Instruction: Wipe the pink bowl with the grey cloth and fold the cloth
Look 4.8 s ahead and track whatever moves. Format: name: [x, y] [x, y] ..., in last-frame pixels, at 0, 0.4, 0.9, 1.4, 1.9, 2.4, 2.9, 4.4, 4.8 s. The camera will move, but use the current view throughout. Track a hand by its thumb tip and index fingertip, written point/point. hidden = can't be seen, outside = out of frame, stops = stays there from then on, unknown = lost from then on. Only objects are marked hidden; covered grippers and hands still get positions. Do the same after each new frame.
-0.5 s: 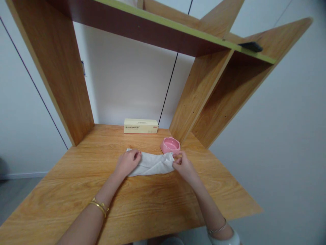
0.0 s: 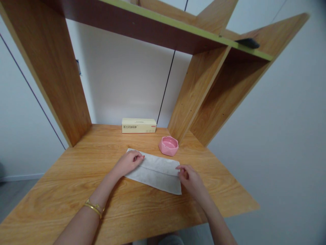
grey cloth: [155, 172] [154, 169] [158, 169] [160, 169] [158, 165] [148, 161] [142, 164] [176, 161] [176, 161]
left hand: [144, 158]/[142, 162] [147, 169]/[146, 169] [135, 169]/[141, 164] [148, 169]/[157, 167] [151, 173]/[159, 172] [124, 150]/[128, 152] [130, 157]/[133, 164] stops
right hand: [179, 176]/[176, 171] [175, 186]/[170, 184] [178, 170]/[178, 169] [181, 172]/[185, 174] [164, 154]/[165, 148] [128, 161]/[132, 151] [152, 165]/[156, 154] [134, 156]/[135, 159] [135, 155]/[136, 158]

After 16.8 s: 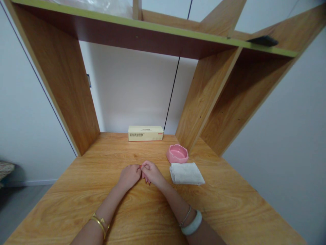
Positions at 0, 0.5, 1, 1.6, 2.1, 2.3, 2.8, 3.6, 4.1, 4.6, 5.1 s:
grey cloth: [186, 174] [186, 174] [186, 174] [186, 174] [186, 174] [186, 174] [186, 174] [186, 174] [185, 171] [115, 171] [109, 175]
pink bowl: [177, 154] [177, 154] [177, 154] [177, 154] [177, 154] [177, 154] [126, 154] [116, 152] stops
left hand: [139, 169]/[140, 176] [139, 169]/[141, 176] [139, 169]/[141, 177] [139, 169]/[140, 176] [147, 177]/[148, 184] [153, 186]/[155, 193] [152, 186]/[153, 191] stops
right hand: [141, 167]/[141, 169] [141, 167]/[141, 170] [141, 167]/[141, 170] [144, 161]/[143, 165] [183, 151]/[186, 151] [186, 154]/[184, 155] [135, 153]/[134, 158] [147, 156]/[147, 152] [171, 173]/[167, 166] [96, 183]/[92, 175] [141, 161]/[140, 160]

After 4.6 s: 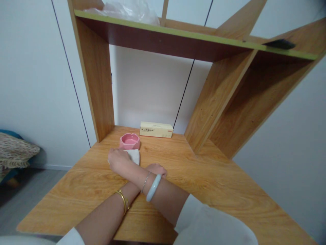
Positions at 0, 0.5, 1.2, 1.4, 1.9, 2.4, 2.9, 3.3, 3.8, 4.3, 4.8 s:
right hand: [113, 164]/[110, 157] [152, 151]/[151, 151] [159, 159]/[157, 159] stops

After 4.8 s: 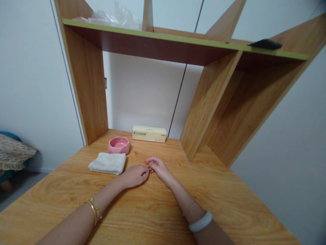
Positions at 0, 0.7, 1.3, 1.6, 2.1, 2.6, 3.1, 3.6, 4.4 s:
left hand: [146, 176]/[146, 181] [146, 176]/[146, 181] [146, 176]/[146, 181] [146, 176]/[146, 181] [146, 176]/[145, 182] [146, 176]/[146, 182] [146, 175]/[146, 181] [146, 176]/[146, 181] [120, 149]/[121, 155]

